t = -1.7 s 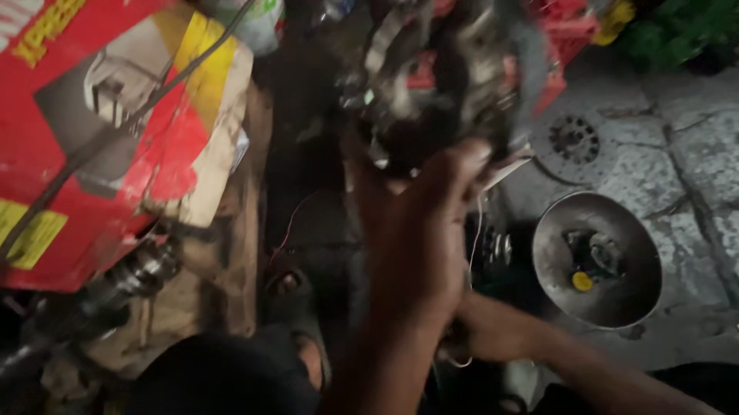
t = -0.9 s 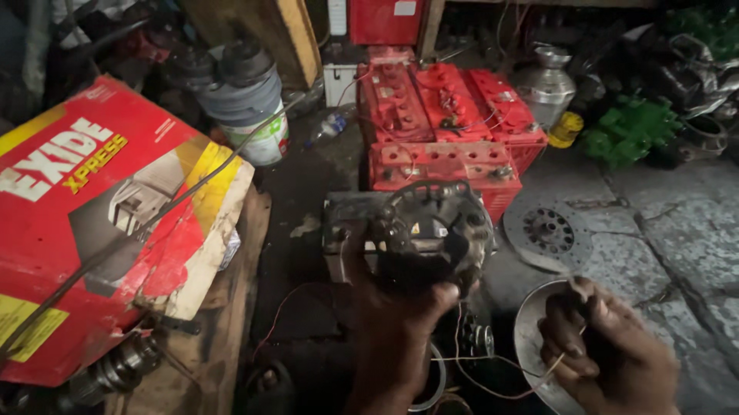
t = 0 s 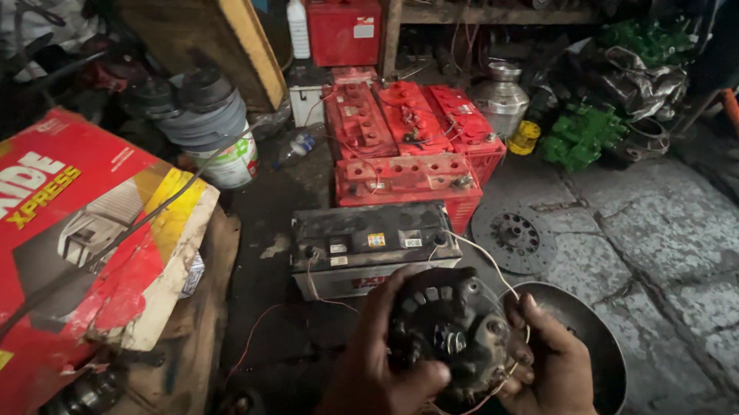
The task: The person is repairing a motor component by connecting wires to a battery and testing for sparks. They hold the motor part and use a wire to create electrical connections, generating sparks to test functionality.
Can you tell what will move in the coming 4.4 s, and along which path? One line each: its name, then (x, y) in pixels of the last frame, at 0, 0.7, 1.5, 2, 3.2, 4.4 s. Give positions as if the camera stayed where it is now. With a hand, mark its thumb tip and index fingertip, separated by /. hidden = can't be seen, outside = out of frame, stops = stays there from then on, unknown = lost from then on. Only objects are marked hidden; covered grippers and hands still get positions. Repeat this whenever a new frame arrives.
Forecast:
round dark metal alternator part: (448, 334) (425, 368) (415, 365) (400, 344) (440, 369) (405, 378)
thin white wire: (508, 288) (481, 311) (480, 310) (477, 271) (465, 301) (426, 303)
left hand: (436, 363)/(413, 270) (386, 340)/(398, 316) (400, 332)/(395, 303) (359, 310)/(369, 296) (390, 326)/(386, 303) (362, 340)/(358, 314)
right hand: (532, 301)/(521, 323) (521, 317)/(512, 330) (517, 313)/(514, 336) (508, 279)/(507, 308) (520, 291)/(533, 313) (491, 284)/(511, 308)

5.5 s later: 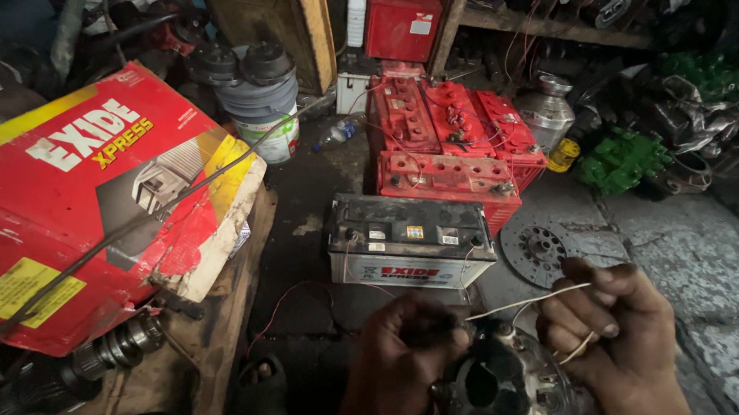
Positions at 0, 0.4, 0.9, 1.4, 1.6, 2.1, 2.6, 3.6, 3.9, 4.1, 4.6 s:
round dark metal alternator part: (506, 375) (494, 380) (503, 384) (504, 385) (503, 382) (503, 386) (460, 366) (449, 327) (439, 313) (438, 298) (421, 309)
thin white wire: (531, 301) (545, 304) (544, 333) (543, 336) (542, 336) (542, 339) (509, 308) (469, 271) (448, 258) (433, 246) (430, 253)
left hand: (459, 336)/(456, 326) (449, 343)/(440, 297) (462, 350)/(461, 331) (457, 344)/(451, 318) (456, 341)/(452, 315) (456, 346)/(454, 325) (425, 317)/(427, 308) (430, 280)/(424, 272) (413, 269)/(420, 262) (408, 254)/(412, 249) (405, 262)/(408, 253)
right hand: (614, 272)/(616, 293) (638, 283)/(641, 307) (632, 310)/(635, 329) (628, 315)/(632, 336) (628, 318)/(630, 337) (628, 323)/(635, 339) (558, 302)/(578, 319) (495, 346)/(475, 304) (486, 308)/(467, 300) (490, 283)/(470, 309) (481, 288)/(458, 301)

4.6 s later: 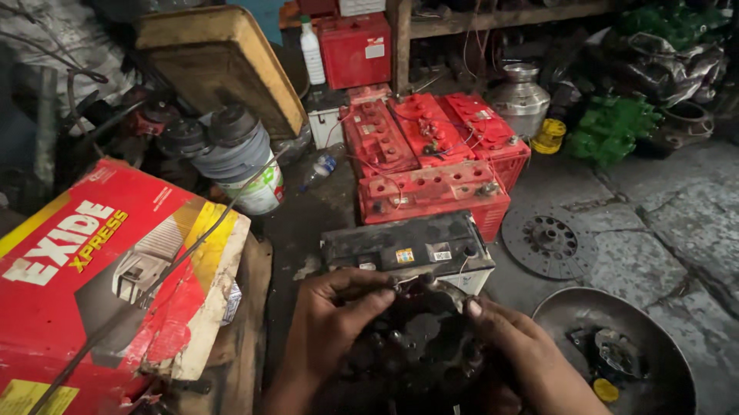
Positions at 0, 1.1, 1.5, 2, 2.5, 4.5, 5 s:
round dark metal alternator part: (418, 344) (443, 343) (441, 339) (440, 348) (419, 340) hidden hidden
left hand: (387, 296)/(390, 284) (394, 295)/(398, 284) (394, 287)/(398, 284) (397, 298)/(398, 285) (387, 295)/(408, 278) unknown
right hand: (480, 305)/(461, 323) (494, 300)/(483, 327) (494, 298)/(481, 323) (491, 306)/(473, 336) (480, 330)/(446, 296) unknown

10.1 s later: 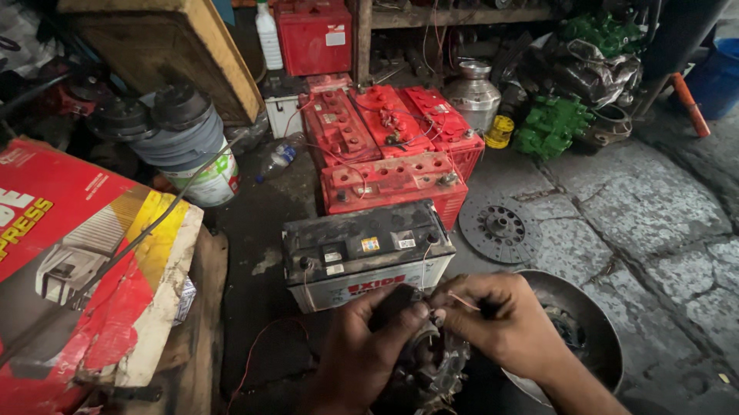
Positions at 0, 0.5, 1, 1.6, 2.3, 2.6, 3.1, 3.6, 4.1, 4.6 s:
round dark metal alternator part: (430, 352) (430, 362) (400, 322) (373, 302) (378, 311) (385, 313) (384, 309) (392, 317) (382, 312) (381, 308)
thin white wire: hidden hidden (391, 279) (360, 253) (364, 262) (374, 264) (375, 260) (381, 268) (372, 260) (371, 260)
thin pinkish-red test wire: (462, 301) (467, 304) (486, 263) (463, 304) (467, 296) (474, 283) (458, 302) (468, 279) (464, 290) (450, 297)
left hand: (419, 310)/(426, 309) (416, 316)/(417, 305) (373, 287)/(382, 276) (335, 266)/(349, 254) (344, 279)/(357, 266) (358, 279)/(366, 261) (355, 280)/(358, 252) (362, 287)/(366, 266) (354, 280)/(363, 264) (353, 275)/(358, 251)
right hand: (443, 317)/(435, 309) (446, 319)/(439, 314) (496, 281)/(460, 259) (458, 308)/(460, 305) (463, 299)/(464, 296) (472, 290)/(472, 289) (462, 297)/(465, 294) (470, 284)/(472, 284) (465, 294)/(469, 292) (460, 294)/(460, 291)

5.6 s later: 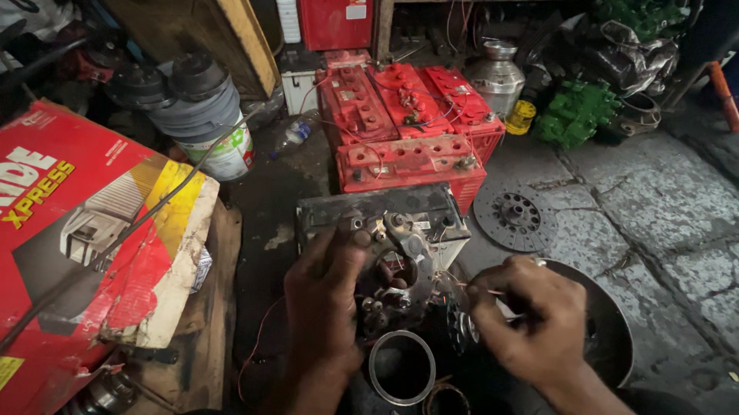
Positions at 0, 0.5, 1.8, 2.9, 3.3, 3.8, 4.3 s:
thin pinkish-red test wire: (476, 288) (478, 296) (476, 293) (458, 302) (428, 328) (452, 310) (452, 309)
left hand: (360, 240)/(368, 235) (356, 239)/(367, 233) (358, 242)/(368, 233) (352, 242)/(362, 233) (370, 245)/(370, 239) (373, 247)/(370, 229) (376, 249)/(378, 237)
right hand: (480, 295)/(479, 284) (486, 297)/(486, 291) (477, 297)/(481, 290) (460, 305)/(465, 300) (423, 346)/(423, 323) (451, 314)/(451, 304) (458, 317)/(455, 306)

